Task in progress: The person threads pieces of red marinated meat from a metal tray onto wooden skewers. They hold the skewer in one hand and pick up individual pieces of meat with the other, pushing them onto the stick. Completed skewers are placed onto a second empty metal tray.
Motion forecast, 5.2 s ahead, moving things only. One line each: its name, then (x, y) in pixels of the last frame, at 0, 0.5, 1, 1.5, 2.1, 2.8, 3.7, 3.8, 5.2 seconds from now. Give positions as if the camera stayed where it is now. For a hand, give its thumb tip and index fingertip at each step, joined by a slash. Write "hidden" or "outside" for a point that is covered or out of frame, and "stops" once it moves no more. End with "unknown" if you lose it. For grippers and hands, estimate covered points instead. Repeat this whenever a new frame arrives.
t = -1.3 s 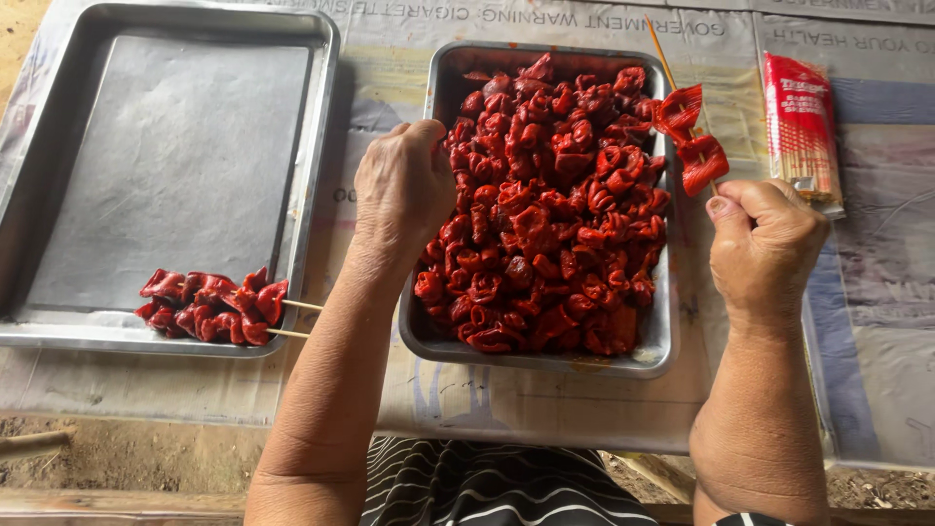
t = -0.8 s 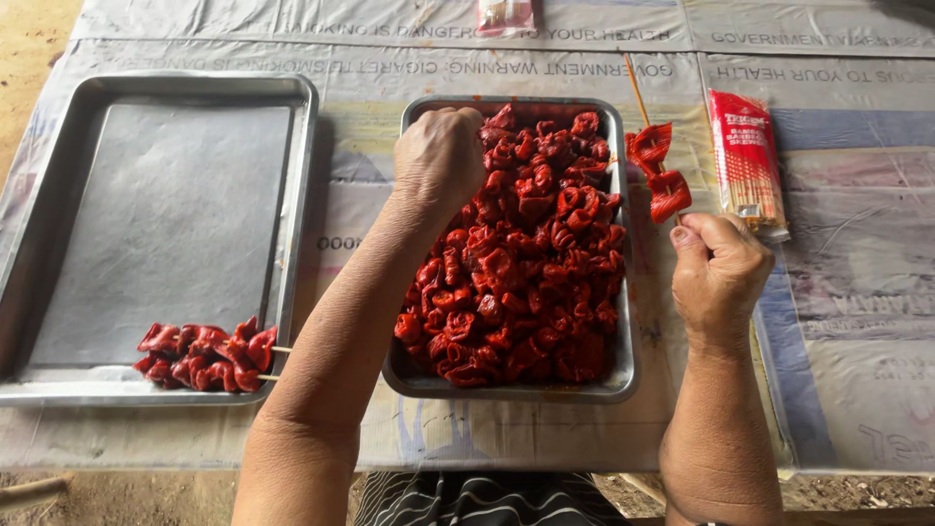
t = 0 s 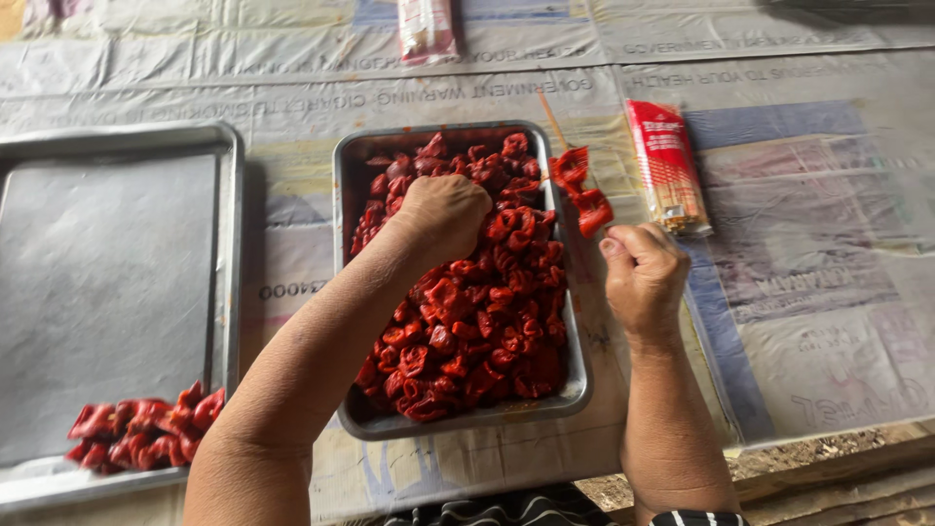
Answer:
wooden skewer with red meat: (579, 187) (577, 191) (507, 208) (494, 213) (462, 260) (454, 272) (455, 281) (452, 283) (562, 195)
red marinated meat piece: hidden hidden hidden (398, 246) (375, 227) (359, 226) (387, 244) (392, 248) (533, 154)
left hand: (458, 222)/(463, 224) (470, 243)/(470, 240) (440, 258)/(437, 223) (404, 254)/(406, 229) (349, 236)/(354, 212) (352, 227)/(351, 202) (369, 240)/(381, 218) (373, 247)/(390, 225) (445, 307)/(443, 302)
right hand: (607, 240)/(611, 233) (609, 239)/(610, 233) (562, 264)/(559, 260) (539, 265)/(537, 257) (516, 291)/(514, 287) (509, 301)/(503, 293) (503, 306)/(499, 298) (498, 310)/(494, 304) (599, 252)/(601, 251)

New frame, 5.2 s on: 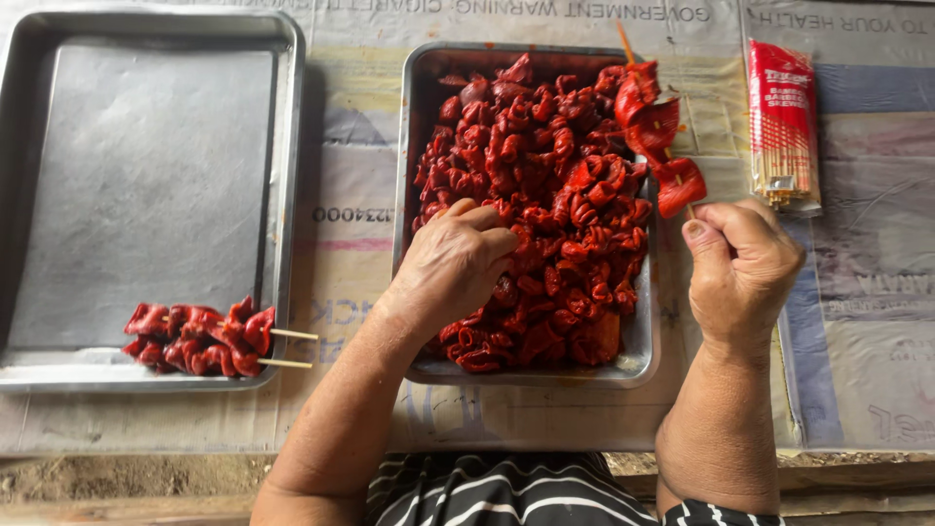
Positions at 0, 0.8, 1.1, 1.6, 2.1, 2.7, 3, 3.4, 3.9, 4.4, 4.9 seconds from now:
wooden skewer with red meat: (663, 148) (514, 234) (513, 234) (522, 237) (525, 235) (533, 231) (527, 235) (516, 242) (541, 222) (286, 265) (240, 296)
red marinated meat piece: (638, 92) (476, 206) (478, 207) (484, 215) (485, 210) (487, 213) (486, 215) (479, 221) (501, 200) (233, 258) (199, 297)
red marinated meat piece: hidden (416, 156) (417, 156) (421, 162) (423, 168) (439, 175) (447, 177) (446, 186) (455, 172) (151, 244) (159, 293)
left hand: (507, 258)/(506, 252) (411, 167)/(410, 140) (408, 162)/(407, 138) (406, 162)/(406, 139) (412, 166)/(413, 146) (433, 170)/(439, 151) (424, 167)/(437, 150) (430, 168)/(449, 160) (416, 144)/(411, 120) (508, 191)/(486, 156) (500, 173)/(493, 148)
right hand: (693, 221)/(696, 220) (578, 274)/(578, 267) (578, 273)/(577, 266) (585, 274)/(582, 267) (586, 273)/(582, 267) (593, 263)/(595, 258) (583, 269)/(584, 260) (566, 273)/(567, 266) (605, 258)/(601, 250) (395, 283)/(375, 271) (307, 287)/(305, 289)

